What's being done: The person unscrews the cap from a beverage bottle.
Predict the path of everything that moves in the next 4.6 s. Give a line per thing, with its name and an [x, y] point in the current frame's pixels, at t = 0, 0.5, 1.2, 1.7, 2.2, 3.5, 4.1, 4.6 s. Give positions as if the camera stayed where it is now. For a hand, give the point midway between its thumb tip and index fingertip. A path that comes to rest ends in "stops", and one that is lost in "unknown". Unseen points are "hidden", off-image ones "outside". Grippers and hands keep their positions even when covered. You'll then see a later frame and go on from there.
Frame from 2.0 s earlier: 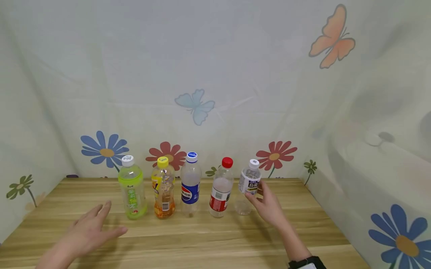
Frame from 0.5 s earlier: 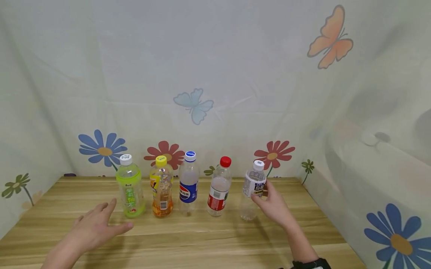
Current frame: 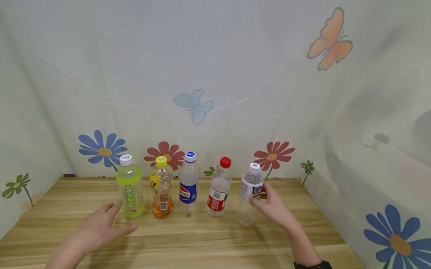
clear plastic water bottle with white label: [250, 195] [244, 198] [223, 202] [216, 206] [207, 206] [195, 207] [194, 212] [194, 218]
white bottle cap: [255, 167] [249, 168] [228, 172] [221, 176] [215, 178] [214, 183] [214, 189] [219, 198]
left hand: [135, 208] [139, 212] [150, 211] [159, 214] [171, 215] [196, 211] [195, 215] [194, 219]
right hand: [253, 187] [247, 191] [228, 194] [220, 197] [212, 199] [200, 204] [209, 197] [221, 194]

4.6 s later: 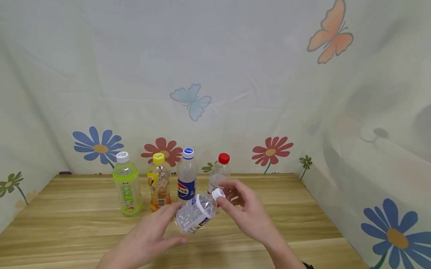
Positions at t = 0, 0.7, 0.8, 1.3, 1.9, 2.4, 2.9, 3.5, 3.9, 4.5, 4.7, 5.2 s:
clear plastic water bottle with white label: [193, 215] [189, 217] [189, 217] [189, 218] [188, 220] stops
white bottle cap: [218, 195] [217, 200] [217, 201] [217, 201] [217, 203] [215, 204] stops
left hand: [193, 216] [188, 219] [188, 219] [189, 218] [189, 219] [187, 220] [183, 222] [180, 221] [182, 223] [181, 222] [182, 222] [185, 222]
right hand: [220, 191] [217, 198] [217, 199] [218, 200] [217, 201] [215, 203] [213, 205] [213, 204] [214, 206] [214, 205] stops

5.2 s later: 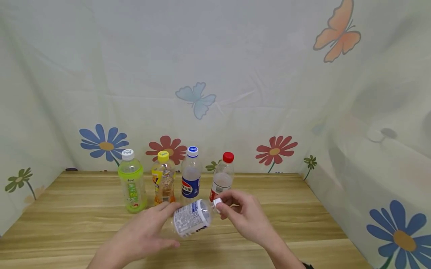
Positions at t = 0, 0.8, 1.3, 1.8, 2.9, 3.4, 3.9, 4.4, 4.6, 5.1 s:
right hand: [219, 201] [217, 203] [215, 206] [218, 203] [216, 205] [216, 206] [216, 207] [215, 205] [215, 207] [215, 209]

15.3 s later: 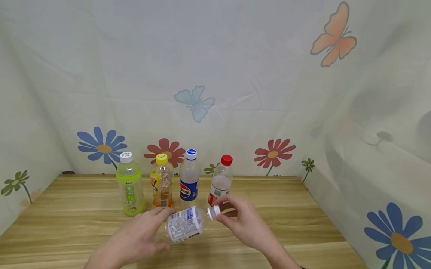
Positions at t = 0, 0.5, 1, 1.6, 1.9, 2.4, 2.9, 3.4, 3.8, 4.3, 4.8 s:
clear plastic water bottle with white label: [182, 225] [179, 218] [176, 210] [178, 204] [177, 204] [179, 206] [181, 207] [181, 206] [182, 207] [186, 206] [193, 204]
white bottle cap: [215, 211] [218, 208] [212, 215] [201, 222] [196, 222] [186, 226] stops
left hand: [181, 227] [178, 221] [177, 214] [179, 209] [179, 208] [180, 210] [182, 210] [183, 210] [184, 210] [186, 210] [188, 211]
right hand: [217, 209] [218, 207] [212, 215] [201, 222] [197, 221] [190, 223] [190, 225] [186, 220] [185, 217] [183, 211] [191, 208]

